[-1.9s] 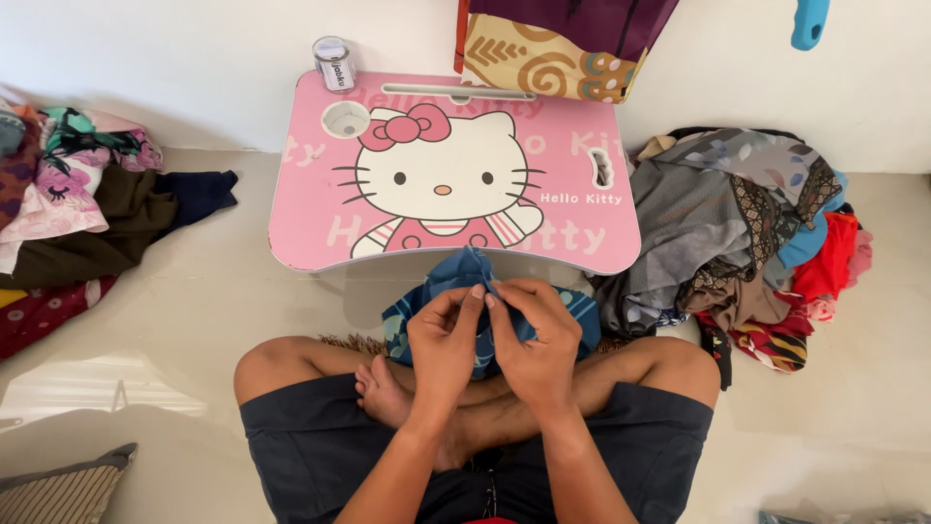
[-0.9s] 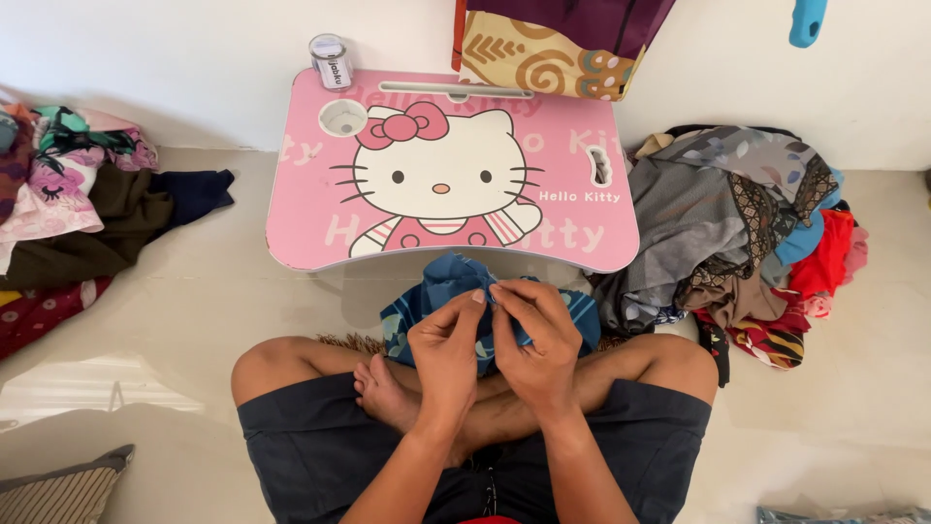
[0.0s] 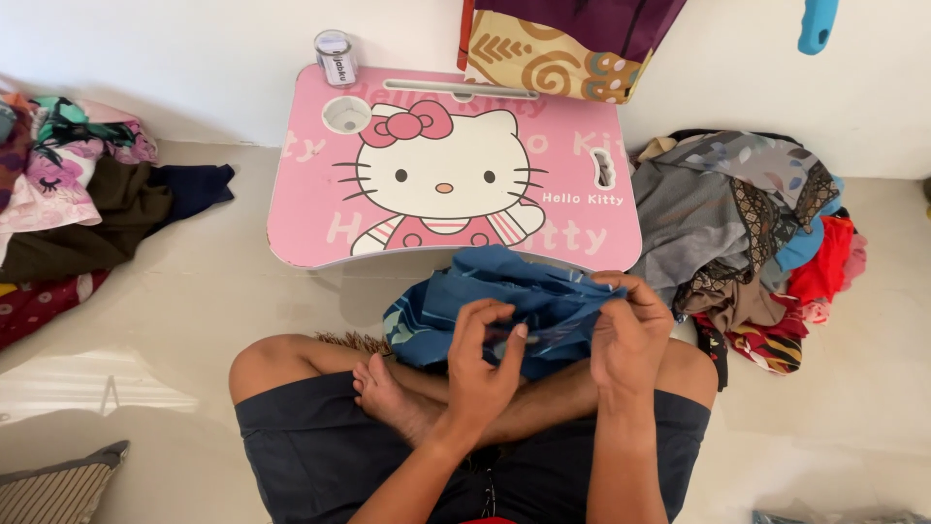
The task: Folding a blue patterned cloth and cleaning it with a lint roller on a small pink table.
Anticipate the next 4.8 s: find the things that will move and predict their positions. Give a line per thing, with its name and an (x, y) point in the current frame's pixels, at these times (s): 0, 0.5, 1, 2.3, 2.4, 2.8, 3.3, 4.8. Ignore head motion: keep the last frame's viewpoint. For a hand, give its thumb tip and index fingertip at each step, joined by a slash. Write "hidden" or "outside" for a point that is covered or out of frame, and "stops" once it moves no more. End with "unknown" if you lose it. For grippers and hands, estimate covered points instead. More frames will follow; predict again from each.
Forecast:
blue floral patterned cloth: (502, 298) (504, 324) (503, 329) (523, 343) (518, 345) (523, 345) (516, 342) (554, 302)
left hand: (523, 325)/(515, 304) (548, 310)/(558, 283) (544, 299)/(546, 289) (560, 272)/(556, 257) (550, 268)/(544, 257) (545, 267)/(545, 257) (559, 301)/(558, 267) (226, 227)/(231, 197)
right hand: (598, 302)/(601, 291) (567, 314)/(567, 303) (594, 304)/(568, 292) (587, 313)/(657, 240) (564, 318)/(642, 255) (587, 311)/(607, 244) (607, 278)/(612, 270) outside

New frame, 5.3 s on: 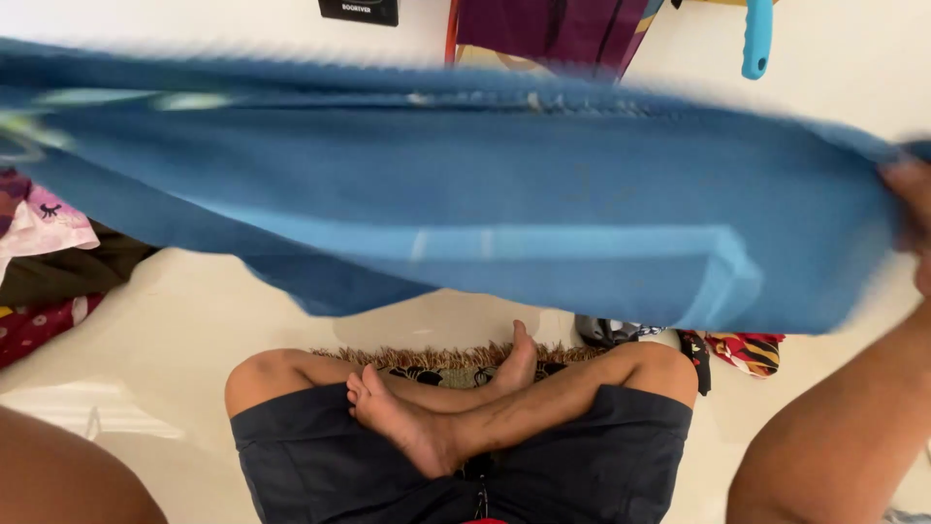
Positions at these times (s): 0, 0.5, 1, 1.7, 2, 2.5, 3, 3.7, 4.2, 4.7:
blue floral patterned cloth: (480, 196) (433, 271) (446, 228) (445, 281) (445, 297) (445, 317) (440, 236) (440, 231) (439, 230) (443, 245)
right hand: (891, 168)/(894, 170) (818, 184)/(825, 175) (810, 153)/(815, 152) unknown

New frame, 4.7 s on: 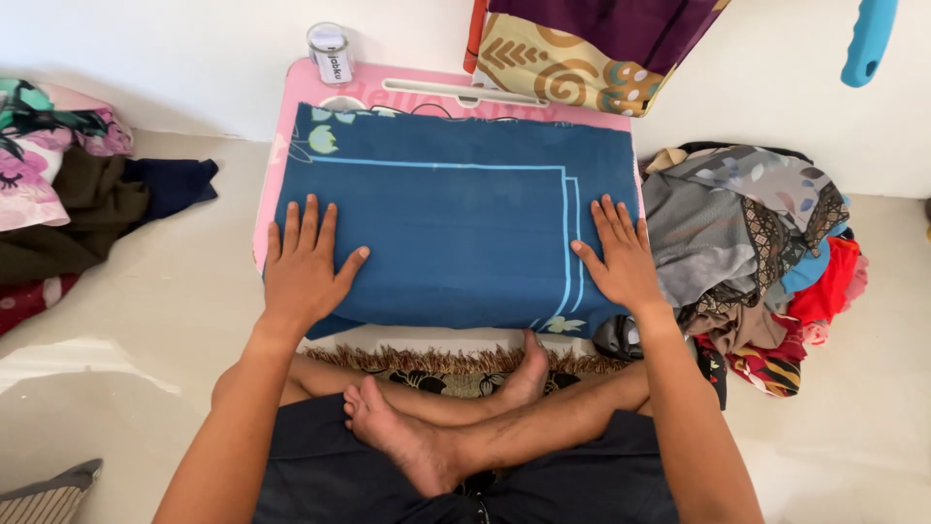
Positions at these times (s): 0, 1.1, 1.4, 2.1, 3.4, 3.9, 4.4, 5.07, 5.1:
blue floral patterned cloth: (458, 221) (462, 224) (454, 188) (447, 243) (453, 224) (451, 221) (451, 227) (442, 254) (441, 255)
left hand: (366, 249)/(331, 209) (291, 134)/(287, 128) (275, 66)/(261, 59) (251, 246)/(256, 230) (374, 161)/(346, 119) (330, 217)/(331, 201) (281, 268)/(193, 246) (280, 331)/(271, 332) (278, 333)/(268, 333)
right hand: (572, 244)/(593, 205) (621, 175)/(615, 149) (645, 109)/(650, 103) (633, 280)/(624, 260) (543, 171)/(558, 139) (598, 228)/(591, 219) (660, 296)/(680, 291) (599, 338)/(614, 316) (599, 338)/(615, 315)

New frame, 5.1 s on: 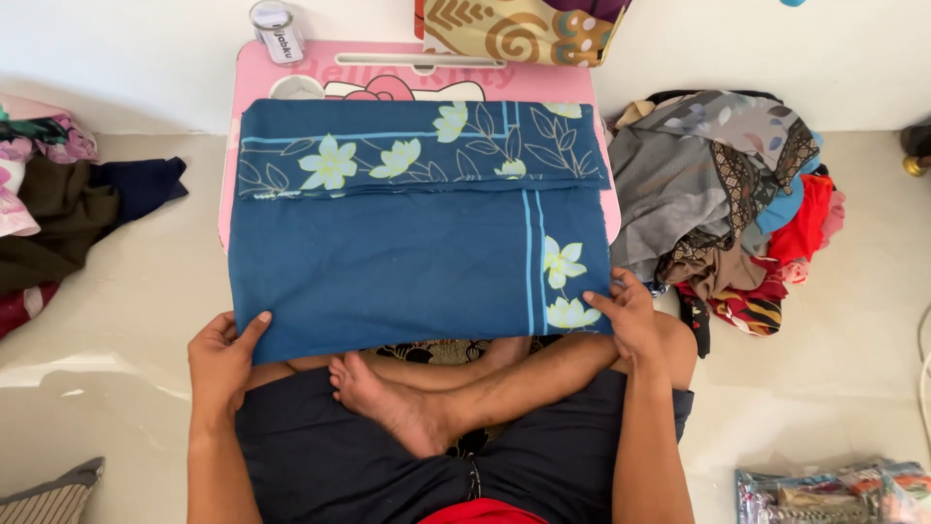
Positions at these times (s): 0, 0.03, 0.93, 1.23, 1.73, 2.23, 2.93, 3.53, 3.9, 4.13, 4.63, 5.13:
blue floral patterned cloth: (419, 226) (419, 227) (424, 196) (425, 196) (421, 199) (424, 199) (428, 200) (433, 205) (434, 194) (427, 195) stops
left hand: (267, 315)/(259, 317) (266, 317)/(257, 318) (279, 198)/(277, 188) (273, 184)/(270, 176) (251, 153)/(255, 147) (269, 222)/(262, 212) (348, 141)/(322, 110) (351, 125)/(307, 86) (422, 159)/(399, 121) (418, 162)/(389, 122) (270, 229)/(270, 199) (287, 182)/(273, 159)
right hand: (582, 295)/(597, 273) (583, 296)/(598, 272) (581, 176)/(572, 169) (582, 164)/(576, 157) (597, 152)/(585, 143) (598, 218)/(581, 202) (517, 163)/(534, 126) (514, 143)/(546, 101) (468, 173)/(483, 129) (557, 183)/(586, 144) (586, 215)/(579, 199) (578, 195)/(583, 179)

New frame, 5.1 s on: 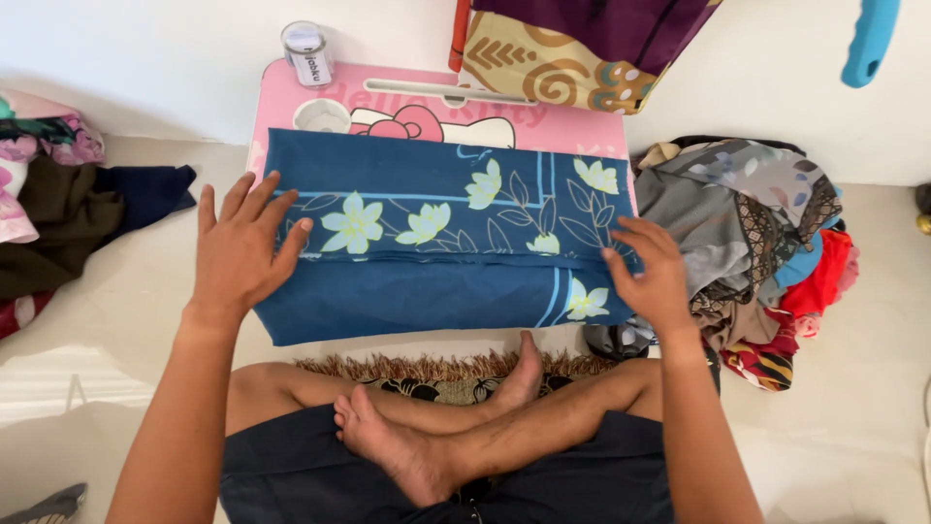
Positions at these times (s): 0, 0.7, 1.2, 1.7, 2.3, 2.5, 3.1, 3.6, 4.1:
blue floral patterned cloth: (448, 237) (444, 249) (448, 248) (431, 241) (421, 244) (418, 247) (414, 245) (403, 249) (398, 252)
blue-handled lint roller: (870, 39) (870, 39) outside (679, 118) (429, 178) (328, 167) (599, 186) (423, 194) (410, 202)
left hand: (308, 222)/(294, 195) (321, 245)/(285, 196) (329, 255)/(293, 210) (311, 234)/(272, 190) (304, 231)/(283, 197) (295, 224)/(279, 197) (289, 227)/(272, 204) (274, 222)/(259, 195) (267, 219)/(242, 191)
right hand: (605, 251)/(611, 236) (626, 229)/(631, 217) outside (722, 157)/(721, 113) (467, 189)/(454, 167) (368, 182)/(355, 156) (644, 199)/(631, 176) (469, 199)/(451, 175) (457, 214)/(441, 190)

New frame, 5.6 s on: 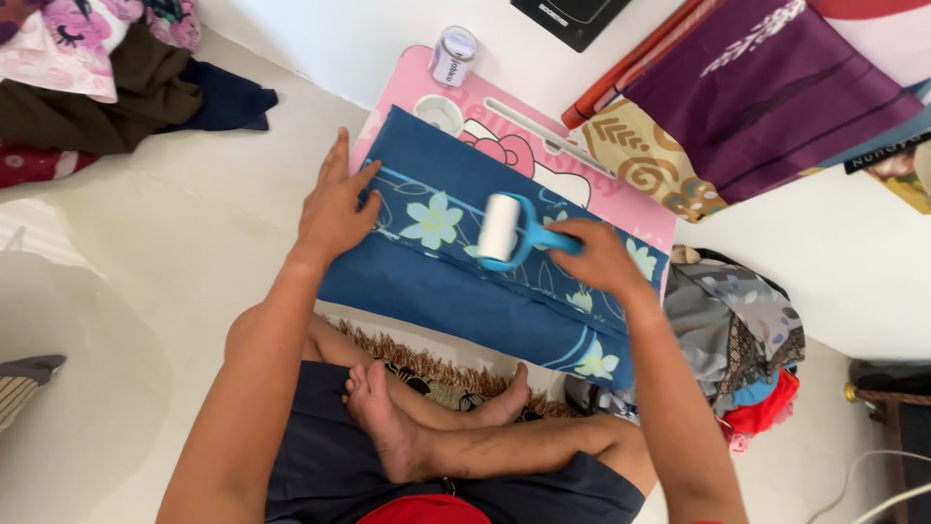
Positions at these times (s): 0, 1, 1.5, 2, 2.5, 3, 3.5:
blue floral patterned cloth: (487, 259) (487, 258) (493, 252) (503, 240) (491, 254) (492, 248) (498, 242)
blue-handled lint roller: (521, 233) (436, 150) (572, 213) (638, 254) (403, 146) (612, 256) (559, 241)
left hand: (374, 197)/(378, 166) (378, 171)/(376, 162) (376, 168)/(372, 155) (375, 163)/(372, 151) (370, 162)/(360, 143) (360, 183)/(358, 144) (362, 158)/(354, 135)
right hand: (556, 255)/(548, 231) (467, 182)/(465, 155) (601, 238)/(600, 213) (668, 277)/(666, 255) (434, 177)/(427, 150) (641, 276)/(639, 258) (588, 261)/(584, 242)

